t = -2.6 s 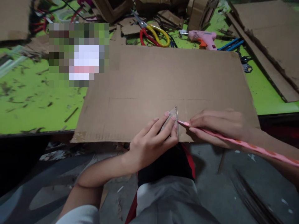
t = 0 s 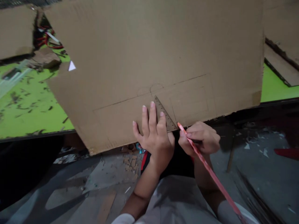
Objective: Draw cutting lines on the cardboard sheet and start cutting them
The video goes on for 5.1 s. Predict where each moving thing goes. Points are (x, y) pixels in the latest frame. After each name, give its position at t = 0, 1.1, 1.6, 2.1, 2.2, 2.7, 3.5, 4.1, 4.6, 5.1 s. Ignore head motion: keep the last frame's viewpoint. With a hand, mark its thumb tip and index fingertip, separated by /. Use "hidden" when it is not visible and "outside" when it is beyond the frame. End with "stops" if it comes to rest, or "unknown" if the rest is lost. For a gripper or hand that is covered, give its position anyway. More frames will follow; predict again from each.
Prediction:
large notched cardboard sheet: (156, 65) (156, 65) (156, 63) (155, 62) (155, 62) (160, 71) (164, 57) (170, 66) (167, 72) (158, 69)
clear triangular ruler: (164, 117) (165, 117) (164, 117) (164, 119) (165, 119) (157, 119) (157, 117) (143, 127) (99, 128) (155, 122)
pink pencil: (208, 168) (205, 168) (212, 153) (258, 128) (273, 112) (260, 136) (253, 138) (268, 134) (257, 142) (230, 154)
left hand: (164, 126)/(167, 113) (165, 125)/(167, 115) (167, 126)/(166, 115) (165, 128)/(166, 116) (165, 129)/(166, 116) (155, 127)/(159, 113) (158, 126)/(162, 114) (142, 133)/(144, 120) (106, 133)/(99, 122) (159, 132)/(155, 119)
right hand: (181, 131)/(186, 140) (179, 128)/(184, 138) (184, 122)/(191, 128) (232, 98)/(240, 112) (265, 95)/(262, 112) (248, 117)/(256, 130) (242, 122)/(244, 129) (256, 120)/(255, 126) (239, 120)/(244, 124) (212, 127)/(212, 111)

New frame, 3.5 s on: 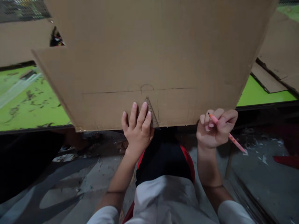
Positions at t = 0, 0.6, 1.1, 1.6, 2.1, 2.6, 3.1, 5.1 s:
large notched cardboard sheet: (156, 65) (162, 73) (161, 78) (154, 75) (154, 77) (155, 84) (155, 91) (9, 120)
clear triangular ruler: (151, 115) (138, 124) (100, 124) (149, 120) (168, 117) (246, 85) hidden hidden
pink pencil: (227, 133) (238, 127) (227, 134) (205, 147) (184, 146) (253, 108) (295, 106) hidden
left hand: (152, 124)/(155, 113) (137, 131)/(139, 117) (105, 129)/(100, 118) (153, 129)/(148, 117) (170, 127)/(161, 110) (167, 132)/(164, 115) (115, 124)/(137, 136) (69, 179)/(102, 173)
right hand: (217, 119)/(221, 125) (226, 116)/(228, 122) (214, 117)/(218, 121) (193, 123)/(192, 109) (176, 131)/(171, 129) (257, 89)/(257, 85) (274, 79)/(265, 75) unknown

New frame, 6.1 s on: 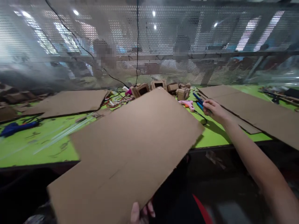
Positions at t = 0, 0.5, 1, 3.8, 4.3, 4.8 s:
large notched cardboard sheet: (141, 141) (181, 134) (173, 133) (177, 123) (178, 123) (174, 118)
dark blue utility knife: (201, 107) (256, 118) (216, 130) hidden (200, 142) (204, 154)
right hand: (200, 104)/(203, 105) (233, 126)/(225, 120) (215, 136)/(212, 141) unknown

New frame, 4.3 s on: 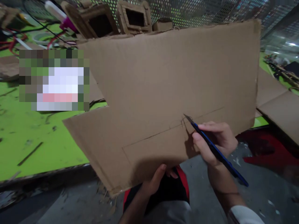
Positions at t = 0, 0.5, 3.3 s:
large notched cardboard sheet: (171, 100) (165, 90) (162, 94)
dark blue utility knife: (216, 151) (212, 161) (217, 159)
left hand: (164, 161)/(173, 179) (163, 162)/(173, 178) (156, 164)/(172, 180)
right hand: (190, 133)/(198, 127) (189, 138)/(195, 142) (188, 135)/(198, 143)

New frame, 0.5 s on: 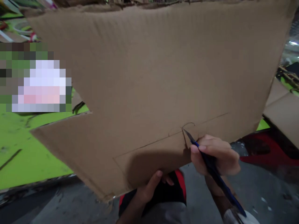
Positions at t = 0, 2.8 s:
dark blue utility knife: (215, 174) (221, 172)
left hand: (160, 169)/(171, 184) (153, 169)/(170, 186)

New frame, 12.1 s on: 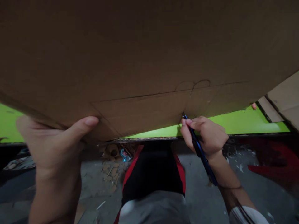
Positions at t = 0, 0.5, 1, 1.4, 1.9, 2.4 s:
large notched cardboard sheet: (156, 53) (158, 43) (174, 29) (174, 32) (175, 28) (170, 33)
dark blue utility knife: (200, 150) (199, 150) (202, 150) (199, 151) (196, 156) (206, 154)
left hand: (100, 119)/(78, 106) (102, 111)/(89, 104) (105, 111)/(94, 102) (105, 111)/(93, 101) (103, 109)/(92, 101) (102, 111)/(91, 104)
right hand: (183, 119)/(188, 130) (183, 123)/(187, 132) (185, 123)/(188, 134) (184, 124)/(187, 134) (183, 129)/(185, 141) (186, 133)/(186, 130)

